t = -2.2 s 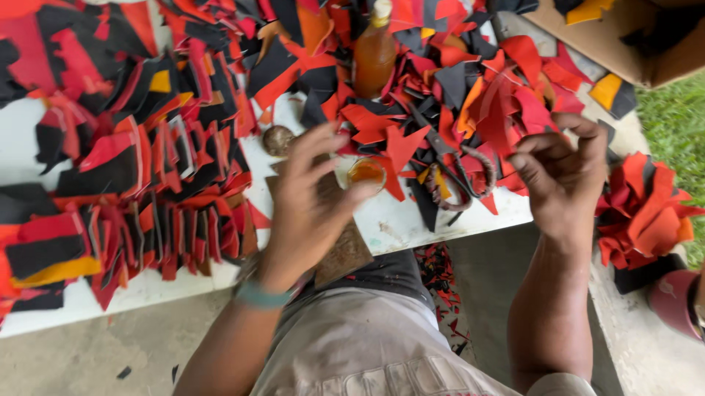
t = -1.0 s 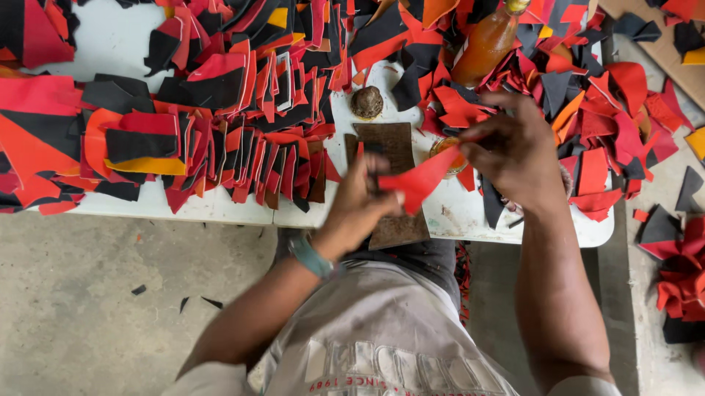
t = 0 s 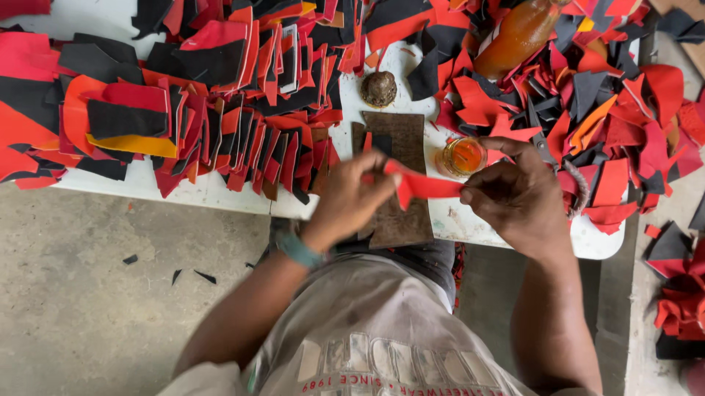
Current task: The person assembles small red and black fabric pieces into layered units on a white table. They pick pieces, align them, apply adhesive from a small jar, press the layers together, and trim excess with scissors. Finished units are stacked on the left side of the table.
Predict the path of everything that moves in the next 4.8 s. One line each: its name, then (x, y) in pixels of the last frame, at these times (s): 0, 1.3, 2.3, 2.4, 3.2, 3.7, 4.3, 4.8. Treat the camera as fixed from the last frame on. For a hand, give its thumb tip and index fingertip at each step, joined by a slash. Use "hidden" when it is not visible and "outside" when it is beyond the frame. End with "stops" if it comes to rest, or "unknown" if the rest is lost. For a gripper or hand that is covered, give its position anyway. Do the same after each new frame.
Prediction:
red triangular fabric piece: (419, 186) (407, 158) (373, 308) (379, 311) (387, 182) (366, 181) (381, 197) (368, 188)
left hand: (398, 179)/(391, 181) (416, 140)/(430, 118) (367, 285)/(369, 278) (364, 295)/(355, 281) (392, 212)/(390, 191) (363, 203)/(365, 187) (377, 198)/(381, 180) (363, 189)/(364, 168)
right hand: (466, 195)/(484, 144) (402, 199)/(421, 174) (448, 196)/(468, 161) (442, 194)/(461, 159) (461, 201)/(472, 166) (461, 210)/(474, 170) (464, 225)/(472, 191) (659, 215)/outside

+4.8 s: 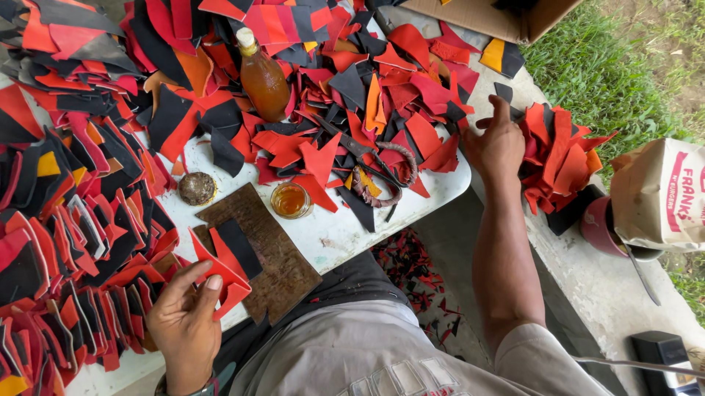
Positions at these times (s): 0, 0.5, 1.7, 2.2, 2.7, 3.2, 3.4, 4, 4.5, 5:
red triangular fabric piece: (222, 277) (232, 261) (269, 287) (270, 295) (266, 294) (265, 292) (260, 289) (235, 287) (235, 282) (258, 286)
left hand: (218, 282)/(207, 264) (228, 272)/(221, 254) (257, 265)/(256, 234) (261, 275)/(260, 240) (257, 272)/(260, 236) (257, 269)/(258, 237) (251, 270)/(251, 238) (224, 284)/(214, 258) (227, 286)/(216, 251) (249, 288)/(250, 242)
right hand: (470, 129)/(493, 97) (499, 107)/(518, 76) (301, 285)/(268, 231) (295, 283)/(260, 236) (294, 285)/(260, 241) (291, 294)/(263, 254) (286, 302)/(258, 271) (299, 225)/(290, 189) (298, 226)/(284, 202) (307, 274)/(267, 232)

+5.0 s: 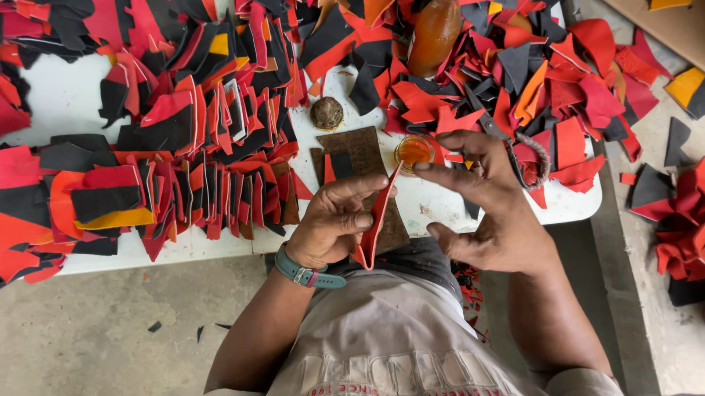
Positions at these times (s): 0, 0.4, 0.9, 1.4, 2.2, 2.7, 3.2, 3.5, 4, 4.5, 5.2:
red triangular fabric piece: (374, 223) (376, 226) (380, 225) (378, 226) (334, 203) (344, 189) (370, 194) (377, 205) (379, 196) (375, 194) (370, 189)
left hand: (367, 222)/(381, 180) (368, 222)/(386, 176) (378, 218)/(390, 173) (375, 219)/(386, 175) (332, 216)/(329, 186) (346, 213)/(341, 183) (359, 222)/(367, 173) (367, 229)/(380, 173) (370, 224)/(379, 167) (368, 219)/(374, 169) (369, 224)/(366, 176)
right hand: (434, 230)/(424, 174) (424, 225)/(411, 174) (422, 244)/(406, 207) (414, 239)/(398, 203) (414, 185)/(416, 151) (412, 188)/(415, 160) (439, 242)/(420, 185) (428, 248)/(408, 198) (420, 236)/(404, 206) (425, 254)/(412, 237) (417, 264)/(412, 219)

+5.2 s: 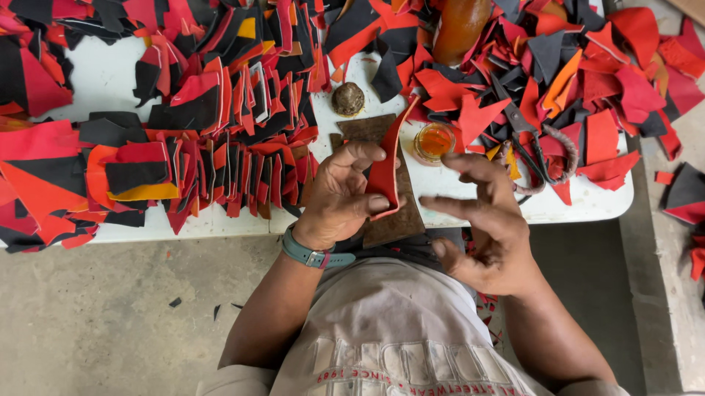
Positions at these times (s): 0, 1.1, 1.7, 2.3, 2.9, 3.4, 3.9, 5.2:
red triangular fabric piece: (386, 171) (376, 167) (340, 164) (346, 158) (375, 168) (372, 160) (367, 166) (369, 168)
left hand: (382, 205)/(382, 158) (382, 200)/(376, 142) (352, 195)/(340, 140) (355, 189)/(347, 136) (381, 203)/(381, 138) (381, 199)/(374, 136) (377, 201)/(369, 135) (363, 189)/(367, 143)
right hand: (429, 247)/(425, 200) (414, 236)/(402, 202) (427, 174)/(433, 143) (452, 187)/(447, 156) (423, 233)/(403, 190) (418, 242)/(400, 206) (421, 255)/(411, 231) (425, 262)/(419, 233)

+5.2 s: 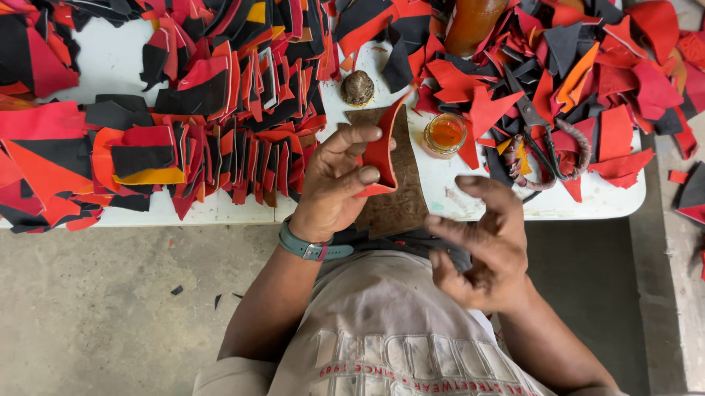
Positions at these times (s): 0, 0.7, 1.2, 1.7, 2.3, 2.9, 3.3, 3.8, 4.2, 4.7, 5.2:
red triangular fabric piece: (380, 154) (391, 167) (383, 190) (390, 199) (334, 164) (402, 186) (405, 156) stops
small glass jar of amber glue: (444, 135) (444, 135) (444, 135) (444, 135) (444, 135) (444, 135) (444, 135) (444, 135) (446, 110) (434, 135) (423, 125)
glue-crusted yellow jar lid: (357, 88) (357, 88) (357, 88) (357, 88) (357, 88) (357, 88) (357, 88) (439, 80) (478, 85) (472, 113) (439, 88)
left hand: (374, 176)/(379, 129) (383, 204)/(392, 141) (374, 191)/(379, 155) (385, 208)/(397, 159) (319, 172)/(316, 137) (406, 167)/(397, 169) (337, 103)/(337, 86) (403, 159)/(390, 120) (469, 136)/(460, 89) (470, 158)/(448, 129) (454, 141)/(425, 76)
right hand: (435, 252)/(430, 221) (426, 219)/(413, 184) (453, 186)/(452, 135) (437, 189)/(417, 148) (524, 127)/(534, 88) (541, 163)/(558, 134) (393, 91)/(386, 47) (445, 85)/(433, 57) (488, 93)/(488, 55) (488, 126)/(493, 85) (452, 98)/(461, 69)

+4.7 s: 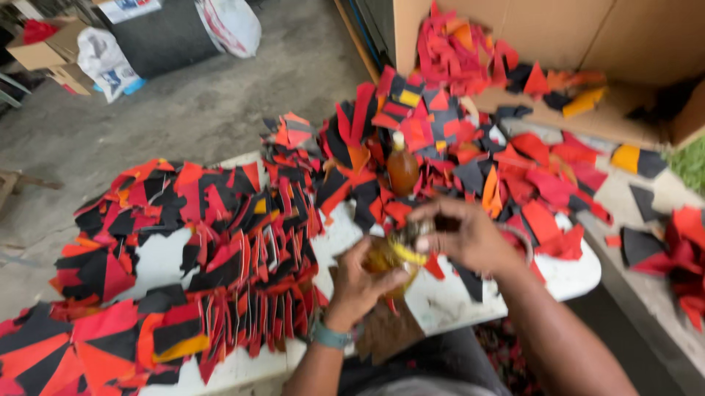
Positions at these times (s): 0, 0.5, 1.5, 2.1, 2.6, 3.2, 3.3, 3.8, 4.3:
small glass jar of amber glue: (390, 262) (377, 257) (315, 217) (339, 230) (347, 243) stops
glue-crusted yellow jar lid: (410, 240) (383, 229) (314, 200) (335, 221) (341, 232) stops
left hand: (413, 273)/(397, 255) (399, 263)/(362, 227) (338, 210)/(293, 192) (363, 230)/(314, 199) (286, 293)/(273, 242) (206, 332)/(225, 266) (243, 313)/(229, 257) (189, 364)/(217, 269) (166, 365)/(197, 264)
right hand: (417, 247)/(411, 220) (390, 234)/(389, 215) (445, 283)/(444, 254) (449, 335)/(449, 338) outside/(324, 333) outside/(257, 355) outside/(293, 355) outside outside/(272, 367)

